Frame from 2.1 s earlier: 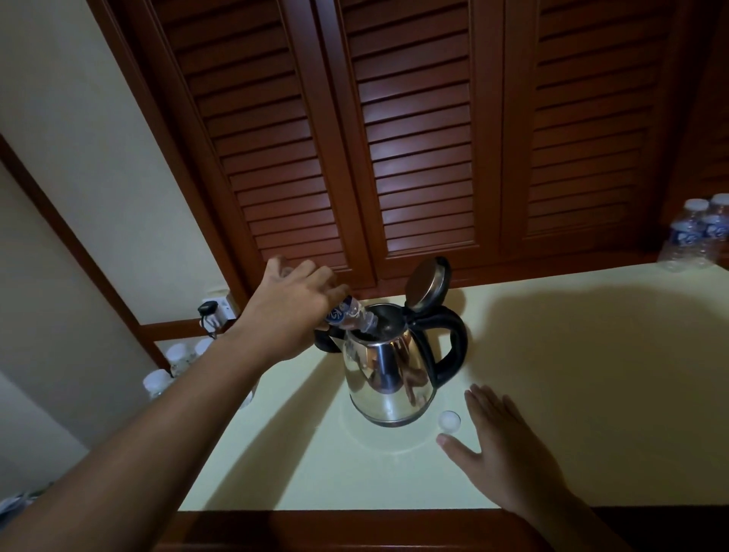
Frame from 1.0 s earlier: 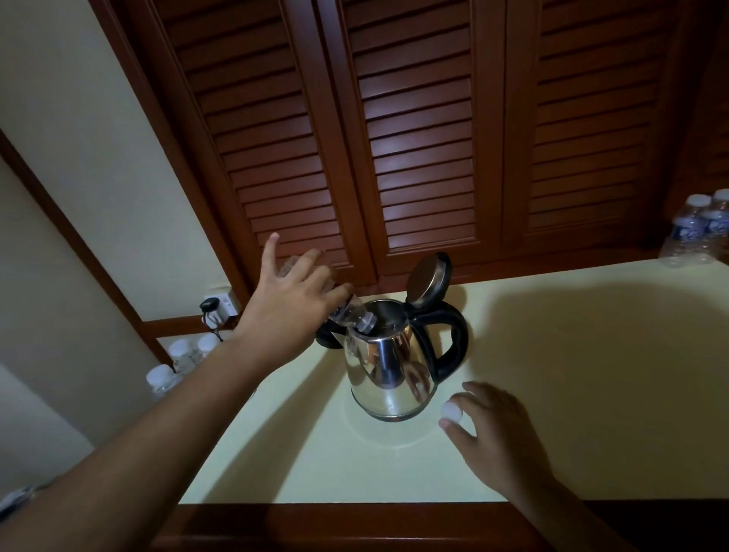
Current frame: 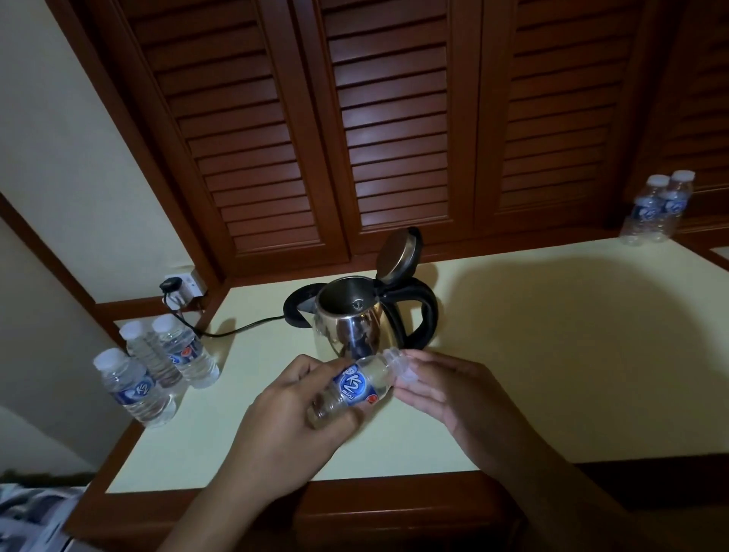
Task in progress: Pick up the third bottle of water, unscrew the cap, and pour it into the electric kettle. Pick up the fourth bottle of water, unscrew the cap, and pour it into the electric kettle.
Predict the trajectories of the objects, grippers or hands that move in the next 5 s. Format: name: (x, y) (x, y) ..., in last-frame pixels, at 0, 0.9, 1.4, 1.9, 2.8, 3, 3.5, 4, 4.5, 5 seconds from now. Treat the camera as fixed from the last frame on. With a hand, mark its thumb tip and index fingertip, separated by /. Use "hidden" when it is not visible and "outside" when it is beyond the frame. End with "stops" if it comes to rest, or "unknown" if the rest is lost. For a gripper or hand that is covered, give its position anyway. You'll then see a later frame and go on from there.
small water bottle with blue label: (351, 387) (423, 412) (613, 323) (719, 236) (689, 225) (684, 226) (138, 387) (138, 387) (138, 387) (129, 393)
white bottle cap: (403, 366) (489, 363) hidden hidden (691, 198) (685, 197) (110, 358) stops
left hand: (364, 408)/(357, 361) (436, 377)/(467, 415) (625, 294)/(664, 341) outside/(705, 217) (707, 236)/(671, 226) (702, 239)/(667, 233) (658, 258)/(648, 241) (514, 379)/(486, 347) (242, 489)/(207, 462) (168, 396)/(102, 398)
right hand: (413, 366)/(402, 352) (493, 382)/(470, 348) (662, 225)/(665, 267) outside (722, 275)/(710, 261) outside/(713, 281) (705, 271)/(683, 263) (535, 359)/(500, 336) (275, 463)/(258, 424) (232, 455)/(233, 410)

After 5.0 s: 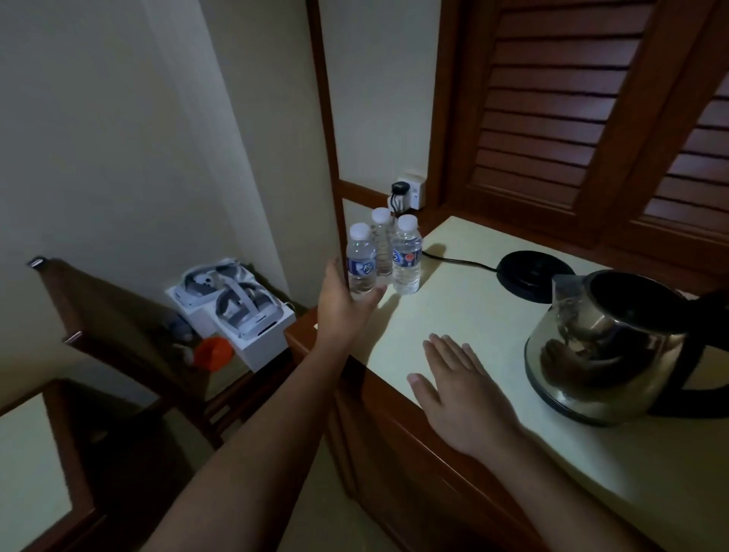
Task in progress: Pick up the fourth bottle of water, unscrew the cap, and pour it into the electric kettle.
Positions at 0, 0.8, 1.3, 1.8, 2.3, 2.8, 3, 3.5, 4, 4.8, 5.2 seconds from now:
small water bottle with blue label: (361, 266) hidden hidden outside stops
small water bottle with blue label: (361, 266) (445, 318) (580, 384) (610, 435) (567, 379) (557, 305) (558, 278) (569, 256) (593, 254) (604, 245) (597, 268)
white bottle cap: (360, 231) (472, 267) (638, 325) outside (656, 457) (653, 454) (653, 454) (653, 454) (653, 454) (658, 456) (674, 459)
left hand: (385, 286)/(341, 258) (467, 346)/(453, 294) (588, 417)/(611, 369) (607, 465)/(649, 428) (575, 418)/(602, 377) (570, 339)/(585, 286) (566, 309)/(581, 258) (565, 269)/(604, 227) (591, 254)/(650, 221) (565, 231)/(651, 217) (620, 279)/(627, 219)
right hand: (417, 371)/(428, 332) (452, 272)/(459, 255) (660, 348)/(606, 303) outside (666, 487)/(653, 478) (637, 471)/(716, 441) (634, 474)/(707, 449) (624, 475)/(690, 462) (634, 474)/(667, 445) (653, 476)/(663, 459) (668, 471)/(681, 466)

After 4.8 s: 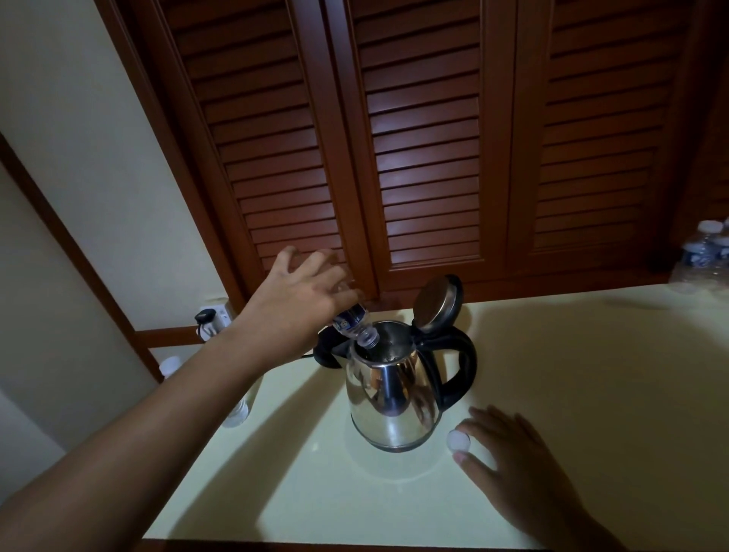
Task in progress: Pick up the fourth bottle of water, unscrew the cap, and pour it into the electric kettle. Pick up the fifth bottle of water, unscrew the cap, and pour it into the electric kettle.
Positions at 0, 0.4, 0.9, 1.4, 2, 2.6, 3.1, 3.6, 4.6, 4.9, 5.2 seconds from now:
small water bottle with blue label: (345, 315) (339, 339) (365, 463) (387, 484) (394, 493) (538, 431) outside outside (719, 271) stops
white bottle cap: (458, 440) (459, 439) (430, 452) (448, 457) (469, 453) (672, 353) outside outside outside stops
left hand: (312, 319)/(355, 289) (344, 346)/(336, 300) (362, 476)/(366, 428) (376, 465)/(387, 457) (402, 460)/(432, 521) (522, 412)/(520, 437) outside outside (695, 324)/(708, 302) (611, 391)/(609, 350) (488, 468)/(473, 425)
right hand: (461, 459)/(461, 440) (458, 451)/(465, 440) (432, 476)/(434, 443) (458, 471)/(440, 434) (467, 460)/(454, 431) (575, 362)/(613, 420) outside outside outside (672, 386)/(638, 357) (542, 457)/(506, 424)

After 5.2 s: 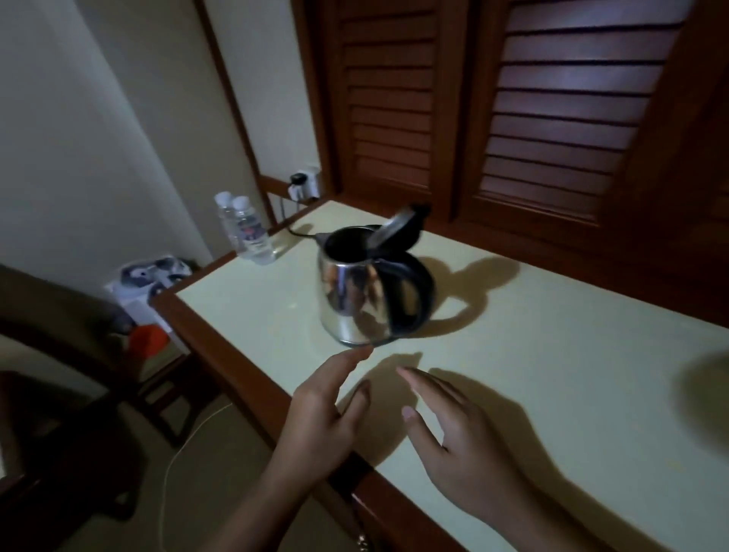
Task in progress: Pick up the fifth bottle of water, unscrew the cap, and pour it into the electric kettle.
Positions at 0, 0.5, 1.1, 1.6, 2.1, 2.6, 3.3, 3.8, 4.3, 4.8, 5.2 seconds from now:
clear unlabeled water bottle: (232, 225) (232, 225) (232, 226) (190, 245) (218, 292) (277, 339) (292, 354) (278, 312) (270, 229) (301, 216) (316, 212)
white bottle cap: (223, 198) (223, 198) (227, 200) (181, 214) (189, 239) (252, 288) (325, 313) (373, 367) stops
left hand: (364, 388)/(372, 350) (210, 277)/(211, 255) (235, 250)/(233, 217) (205, 261)/(191, 238) (224, 321)/(223, 273) (268, 363)/(289, 324) (285, 381)/(305, 342) (275, 340)/(290, 302) (276, 249)/(286, 211) (293, 224)/(323, 192) (299, 207)/(335, 190)
right hand: (407, 409)/(399, 367) (236, 304)/(255, 277) (238, 301)/(264, 276) (210, 275)/(217, 258) (171, 244)/(207, 245) (284, 282)/(240, 266) (320, 328)/(323, 301) (360, 385)/(372, 377) (349, 376)/(414, 371) (357, 380)/(414, 377) (359, 375)/(393, 362)

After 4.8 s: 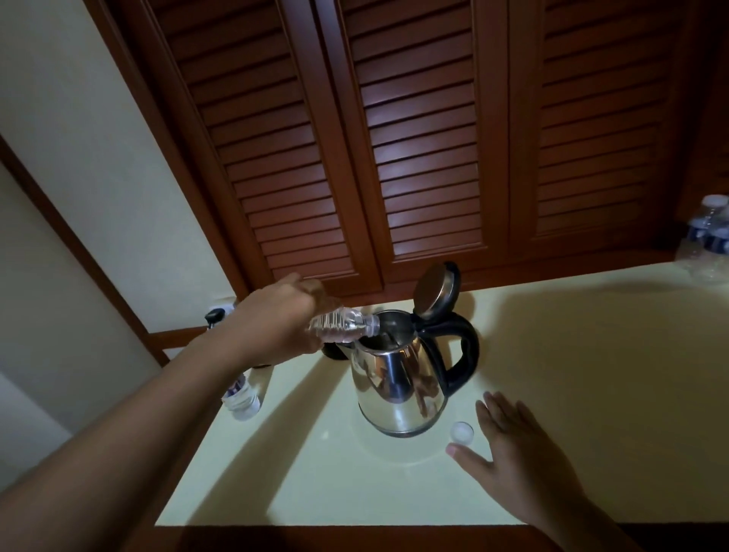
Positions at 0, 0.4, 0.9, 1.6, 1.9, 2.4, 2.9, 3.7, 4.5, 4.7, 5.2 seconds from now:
clear unlabeled water bottle: (330, 326) (343, 315) (349, 308) (336, 310) (342, 380) (369, 460) (410, 481) (554, 394) outside outside outside
white bottle cap: (461, 432) (461, 432) (464, 429) (468, 420) (452, 412) (426, 433) (459, 448) hidden outside outside outside
left hand: (330, 336)/(340, 295) (323, 319)/(354, 287) (312, 308)/(357, 285) (333, 321)/(338, 272) (341, 382)/(340, 353) (361, 472)/(368, 428) (411, 465)/(416, 455) (545, 377)/(544, 404) outside outside outside
right hand: (456, 455)/(486, 421) (458, 448)/(467, 417) (463, 447)/(470, 434) (466, 439)/(467, 420) (452, 432)/(460, 425) (429, 447)/(420, 421) (470, 461)/(457, 438) (566, 340)/(588, 386) outside outside outside

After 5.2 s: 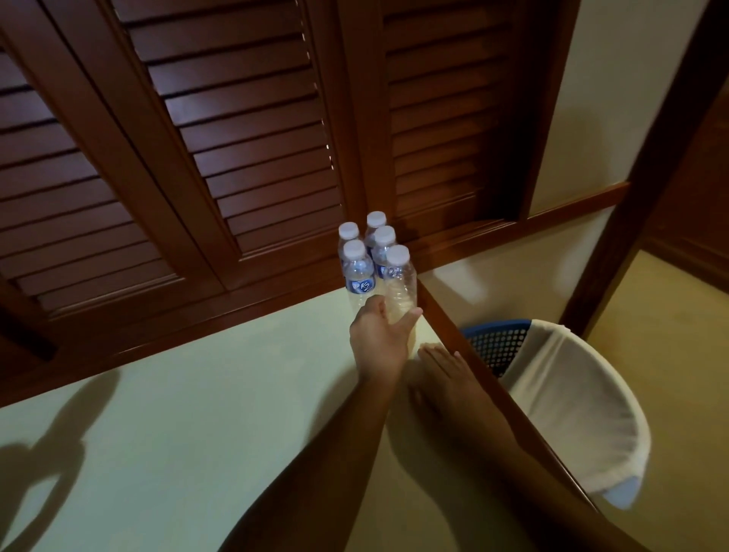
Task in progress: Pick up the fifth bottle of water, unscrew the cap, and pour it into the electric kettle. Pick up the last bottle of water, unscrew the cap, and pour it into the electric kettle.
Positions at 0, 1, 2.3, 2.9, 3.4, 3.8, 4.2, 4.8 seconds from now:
clear unlabeled water bottle: (400, 290) hidden hidden hidden hidden outside stops
left hand: (419, 306)/(386, 300) outside outside outside outside outside outside outside
right hand: (418, 385)/(412, 357) outside outside unknown

